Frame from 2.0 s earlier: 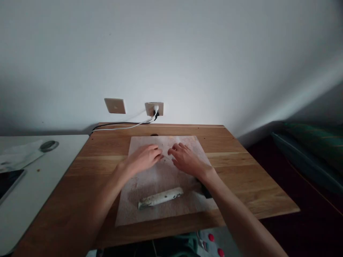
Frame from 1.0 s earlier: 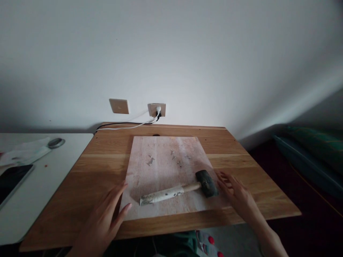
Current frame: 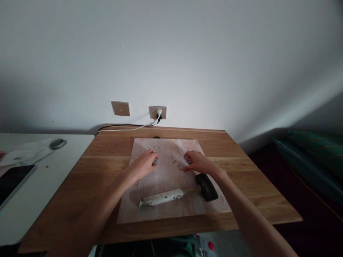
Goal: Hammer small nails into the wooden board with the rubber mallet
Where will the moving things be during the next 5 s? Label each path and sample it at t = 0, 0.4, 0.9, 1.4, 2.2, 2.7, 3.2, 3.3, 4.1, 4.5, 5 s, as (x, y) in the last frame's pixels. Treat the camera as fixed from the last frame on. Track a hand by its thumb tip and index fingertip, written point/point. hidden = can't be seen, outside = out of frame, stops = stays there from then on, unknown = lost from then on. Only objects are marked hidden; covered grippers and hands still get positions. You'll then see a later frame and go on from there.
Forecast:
pale square wooden board: (170, 176) (170, 176) (170, 176) (168, 176) (110, 178) (114, 173) (115, 173) (114, 173) (165, 177) (165, 181) (164, 182)
rubber mallet with wooden handle: (184, 192) (184, 192) (184, 192) (184, 192) (108, 196) (107, 195) (107, 195) (107, 195) (180, 193) (181, 199) (182, 201)
bunch of small nails: (174, 161) (173, 157) (168, 161) (168, 161) (110, 159) (111, 159) (111, 159) (111, 159) (162, 165) (167, 166) (166, 167)
left hand: (151, 164)/(157, 163) (164, 163)/(172, 158) (159, 164)/(163, 160) (123, 213)/(124, 195) (40, 201)/(41, 199) (48, 186)/(48, 186) (50, 183)/(48, 184) (47, 183)/(47, 185) (120, 202)/(120, 192) (120, 205)/(118, 197) (159, 171)/(161, 169)
right hand: (182, 163)/(182, 158) (172, 160)/(171, 154) (175, 165)/(171, 155) (216, 183)/(216, 176) (158, 190)/(155, 180) unknown

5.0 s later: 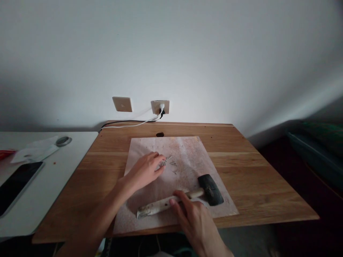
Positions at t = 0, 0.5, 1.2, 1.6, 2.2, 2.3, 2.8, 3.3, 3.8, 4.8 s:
rubber mallet with wooden handle: (186, 197) (195, 193) (209, 188) (235, 179) (209, 180) stops
left hand: (163, 167)/(165, 165) (164, 159)/(165, 160) (144, 159)/(150, 156) (140, 158)/(146, 154) (138, 156)/(142, 158) (137, 156)/(142, 158) (140, 161)/(144, 161) (142, 163)/(146, 164) stops

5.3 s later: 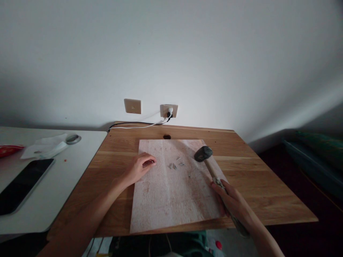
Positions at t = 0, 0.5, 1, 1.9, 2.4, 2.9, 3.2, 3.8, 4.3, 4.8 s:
rubber mallet with wooden handle: (217, 181) (216, 180) (206, 180) (179, 182) (177, 184) (176, 184) (186, 181) (199, 182) (226, 188) (224, 189)
left hand: (154, 162)/(155, 164) (154, 163)/(155, 159) (154, 164)/(154, 158) (153, 163)/(154, 158) (153, 164)/(155, 157) (153, 164)/(155, 157) (155, 164)/(155, 158) (154, 164)/(155, 157) (154, 162)/(155, 159) (177, 158)/(180, 160)
right hand: (211, 183)/(215, 194) (211, 182)/(215, 193) (201, 184)/(203, 194) (174, 188)/(176, 195) (174, 191)/(175, 196) (173, 191)/(175, 198) (181, 191)/(179, 189) (195, 191)/(194, 192) (221, 190)/(221, 198) (219, 190)/(220, 199)

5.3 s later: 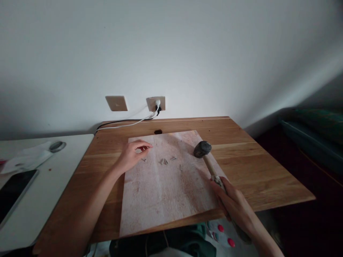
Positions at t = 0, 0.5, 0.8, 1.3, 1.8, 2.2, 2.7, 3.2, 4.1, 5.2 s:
rubber mallet with wooden handle: (216, 179) (216, 179) (216, 179) (216, 178) (216, 178) (197, 177) (177, 179) (176, 181) (177, 181) (181, 178)
left hand: (150, 148)/(153, 148) (151, 160)/(153, 160) (151, 160)/(154, 160) (152, 160)/(153, 161) (152, 161)/(154, 156) (152, 161)/(154, 154) (150, 161)/(155, 154) (149, 161)/(154, 155) (149, 161)/(155, 154) (151, 161)/(155, 152)
right hand: (211, 181)/(214, 190) (212, 181)/(214, 190) (211, 181)/(213, 190) (211, 181)/(214, 191) (211, 181)/(214, 190) (193, 183)/(194, 187) (174, 186)/(174, 188) (172, 187)/(173, 189) (173, 188)/(174, 188) (175, 185)/(176, 184)

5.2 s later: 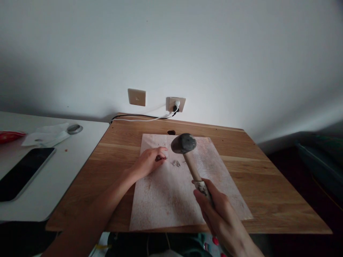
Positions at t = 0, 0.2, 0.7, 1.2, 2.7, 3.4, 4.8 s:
rubber mallet with wooden handle: (199, 183) (208, 186) (205, 184) (206, 190) (189, 185) (222, 193) (225, 199)
left hand: (163, 160)/(169, 151) (164, 160)/(169, 152) (163, 160)/(169, 149) (160, 160)/(167, 155) (162, 160)/(169, 149) (171, 166)/(175, 166) (175, 158)/(177, 157)
right hand: (194, 189)/(190, 188) (198, 193)/(193, 184) (200, 189)/(197, 188) (202, 195)/(197, 195) (188, 192)/(185, 188) (219, 195)/(214, 195) (222, 201)/(214, 201)

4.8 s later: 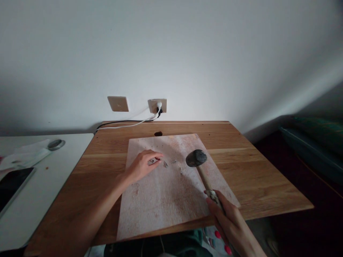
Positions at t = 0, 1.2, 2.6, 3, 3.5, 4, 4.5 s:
rubber mallet with wooden handle: (210, 193) (205, 189) (185, 184) (185, 184) (183, 186) (182, 184) (186, 185)
right hand: (206, 196)/(202, 196) (201, 194)/(199, 193) (181, 188)/(178, 191) (180, 189)/(179, 190) (180, 192)/(179, 194) (178, 190)/(178, 194) (181, 192)/(181, 190)

